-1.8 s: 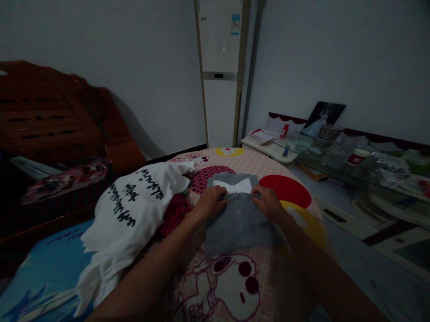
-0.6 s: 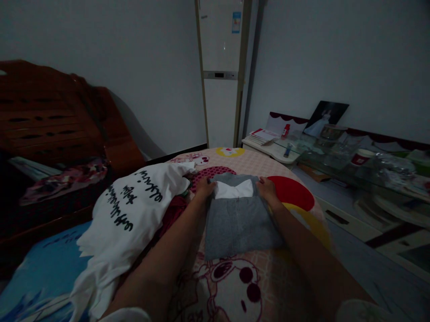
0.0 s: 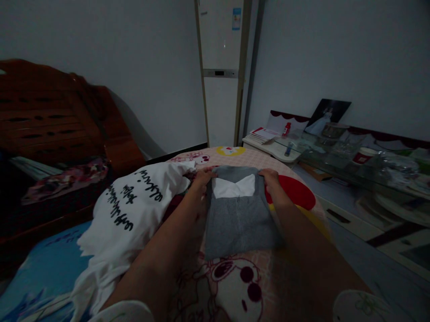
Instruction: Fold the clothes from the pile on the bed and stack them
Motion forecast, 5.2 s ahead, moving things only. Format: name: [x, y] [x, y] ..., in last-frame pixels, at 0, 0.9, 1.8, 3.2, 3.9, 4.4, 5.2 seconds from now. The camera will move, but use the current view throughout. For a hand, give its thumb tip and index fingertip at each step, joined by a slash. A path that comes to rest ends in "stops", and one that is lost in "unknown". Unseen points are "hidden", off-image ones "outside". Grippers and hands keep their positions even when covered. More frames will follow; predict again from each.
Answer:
gray shirt with white collar: [239, 209] [242, 226] [245, 225] [242, 224] [240, 223] [239, 224] [245, 223]
left hand: [219, 175]/[218, 169] [227, 205]/[233, 201] [242, 219]/[247, 208] [263, 216]/[263, 217] [259, 226]/[264, 221] [212, 208]/[209, 202] [214, 207]/[212, 200]
right hand: [259, 172]/[260, 172] [264, 203]/[257, 202] [274, 196]/[271, 195] [272, 218]/[278, 227] [265, 207]/[273, 217] [231, 229]/[230, 225] [213, 234]/[215, 232]

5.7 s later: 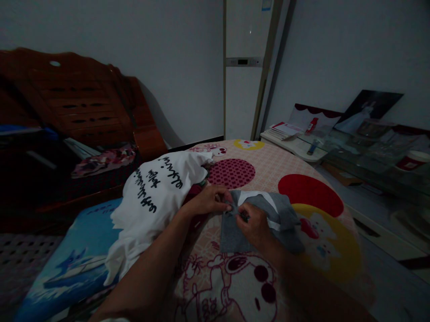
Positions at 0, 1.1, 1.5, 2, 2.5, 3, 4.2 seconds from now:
left hand: [231, 211]/[230, 203] [223, 212]/[226, 211] [219, 210]/[217, 215] [227, 214]/[220, 219] [229, 218]/[226, 224] [226, 215]/[220, 221] [227, 206]/[228, 203]
right hand: [240, 215]/[239, 215] [232, 214]/[229, 212] [234, 215]/[231, 218] [234, 213]/[231, 209] [234, 205]/[230, 206] [230, 213]/[227, 214] [226, 228]/[228, 231]

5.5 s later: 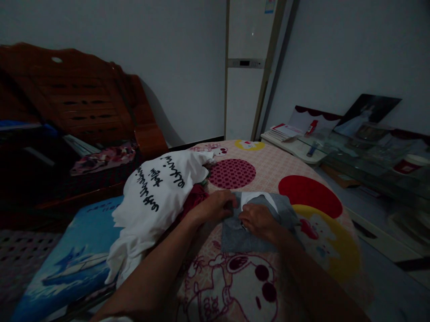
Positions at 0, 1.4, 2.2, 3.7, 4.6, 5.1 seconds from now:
left hand: [228, 215]/[236, 209] [245, 208]/[244, 209] [239, 215]/[237, 213] [232, 217]/[230, 216] stops
right hand: [244, 220]/[243, 223] [278, 192]/[279, 195] [247, 212]/[242, 210] [242, 226]/[239, 229] [242, 226]/[241, 230] [245, 224]/[243, 230]

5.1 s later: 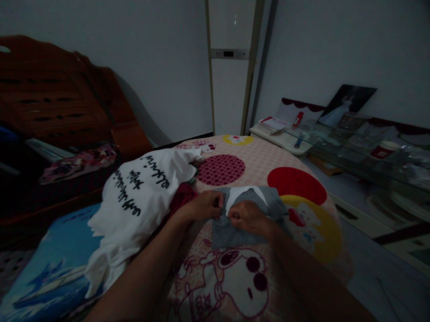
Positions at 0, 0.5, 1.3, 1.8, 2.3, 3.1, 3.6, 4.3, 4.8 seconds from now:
gray shirt with white collar: [247, 215] [248, 214] [248, 214] [247, 219] [249, 216] [247, 214] [288, 168] [288, 170] [294, 169]
left hand: [220, 213]/[221, 209] [218, 224]/[226, 226] [220, 224]/[227, 222] [225, 206]/[226, 203] [225, 198]/[224, 188] [221, 187]/[218, 179] [223, 189]/[218, 181] [224, 190]/[220, 186] [221, 192]/[222, 188]
right hand: [235, 220]/[233, 226] [234, 221]/[234, 226] [233, 222]/[233, 227] [241, 199]/[241, 204] [266, 187]/[263, 183] [263, 186]/[266, 183] [307, 168]/[315, 166] [303, 171]/[311, 166] [281, 168]/[277, 164]

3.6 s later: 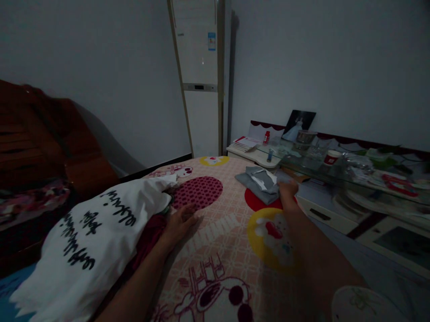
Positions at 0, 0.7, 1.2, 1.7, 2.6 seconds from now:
left hand: [200, 215]/[196, 207] [201, 216]/[199, 211] [199, 218]/[200, 213] stops
right hand: [278, 180]/[285, 178] [275, 184]/[281, 178] [256, 184]/[253, 180] unknown

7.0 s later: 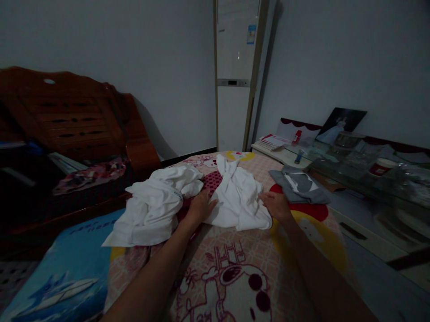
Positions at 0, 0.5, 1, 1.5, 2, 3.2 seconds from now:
white shirt with black lettering: [238, 199] [241, 197] [243, 195] [246, 188] [245, 213] [242, 211]
plain white garment: [156, 204] [156, 204] [156, 204] [156, 204] [156, 204] [147, 202]
left hand: [214, 201]/[211, 193] [214, 202]/[215, 194] [218, 204]/[224, 202] [205, 188]/[211, 184] [204, 204]/[211, 201] [184, 220]/[189, 224]
right hand: [259, 194]/[261, 200] [277, 184]/[275, 187] [254, 206]/[246, 198] [305, 184]/[304, 182] [294, 194]/[296, 196] [277, 204]/[275, 204]

